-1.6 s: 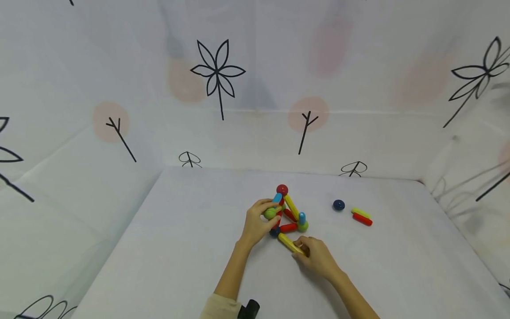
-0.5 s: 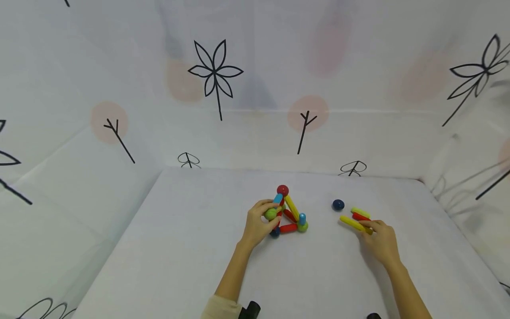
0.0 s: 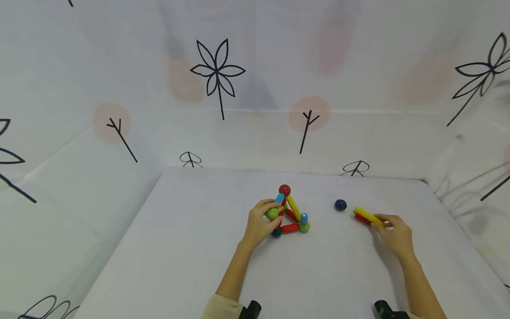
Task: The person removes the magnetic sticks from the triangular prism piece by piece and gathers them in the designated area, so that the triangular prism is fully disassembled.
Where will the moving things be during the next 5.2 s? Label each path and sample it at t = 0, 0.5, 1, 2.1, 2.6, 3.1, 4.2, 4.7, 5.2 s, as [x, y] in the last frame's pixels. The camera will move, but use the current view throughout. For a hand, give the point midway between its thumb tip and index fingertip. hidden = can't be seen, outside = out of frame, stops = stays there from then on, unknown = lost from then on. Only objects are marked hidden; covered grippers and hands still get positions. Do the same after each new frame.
long yellow magnetic stick: [370, 217] [400, 222] stops
short blue magnetic stick: [304, 219] [304, 219] [304, 219] [304, 219] [306, 218] [317, 225] [324, 232] [354, 224] [358, 222]
right hand: [384, 221] [416, 225] [418, 225] [312, 216] [310, 219] [323, 225] [333, 234] [363, 227] [369, 225]

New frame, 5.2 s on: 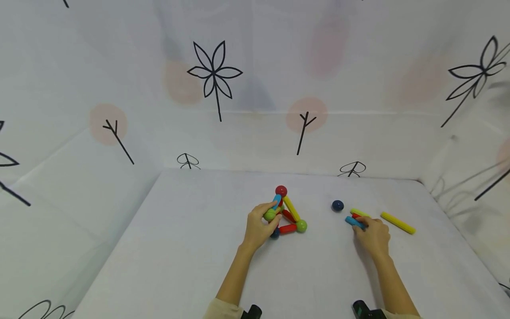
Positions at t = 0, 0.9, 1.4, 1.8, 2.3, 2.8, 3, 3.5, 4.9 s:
right hand: [365, 225] [375, 227] [356, 219] [328, 216] [308, 217] [306, 219] [305, 220] [303, 221] [303, 202]

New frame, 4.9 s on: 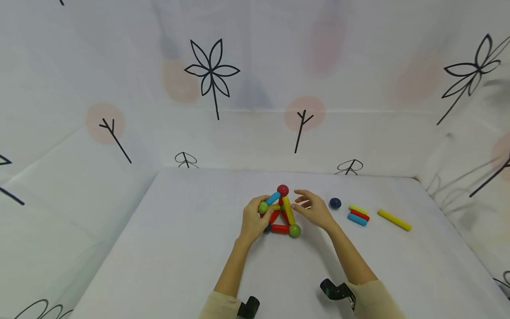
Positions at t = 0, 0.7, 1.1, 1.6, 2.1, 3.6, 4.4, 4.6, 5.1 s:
right hand: [300, 200] [291, 191] [288, 191] [288, 192] [289, 192] [293, 187] stops

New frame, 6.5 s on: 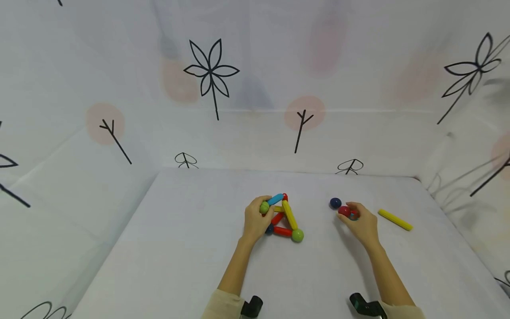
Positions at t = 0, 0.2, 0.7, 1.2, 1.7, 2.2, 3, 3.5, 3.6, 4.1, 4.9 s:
short blue magnetic stick: [275, 199] [275, 199] [275, 199] [275, 199] [275, 199] [275, 199] [275, 199] [275, 201] [276, 201] [292, 198] [359, 221]
right hand: [352, 209] [351, 211] [346, 214] [346, 214] [344, 210] [302, 197] [280, 200] [281, 202] [282, 202] [298, 200] [365, 222]

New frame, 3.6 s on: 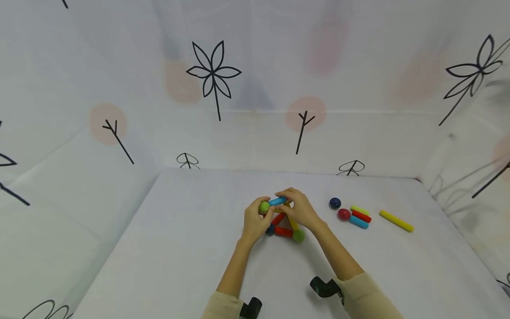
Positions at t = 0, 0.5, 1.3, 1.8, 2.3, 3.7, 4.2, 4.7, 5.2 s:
short blue magnetic stick: [277, 201] [293, 199] [360, 223] stops
right hand: [283, 203] [299, 201] [366, 223] [369, 227] [374, 228] [294, 211] [293, 205] [291, 198] [290, 205]

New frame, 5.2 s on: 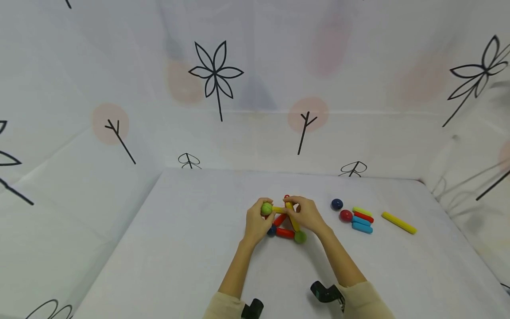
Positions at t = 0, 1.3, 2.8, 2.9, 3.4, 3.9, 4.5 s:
long yellow magnetic stick: [293, 217] [321, 231] [361, 239] [374, 237] [395, 234] [396, 229] [393, 224]
right hand: [291, 206] [333, 229] [372, 241] [385, 240] [408, 236] [415, 235] [397, 221]

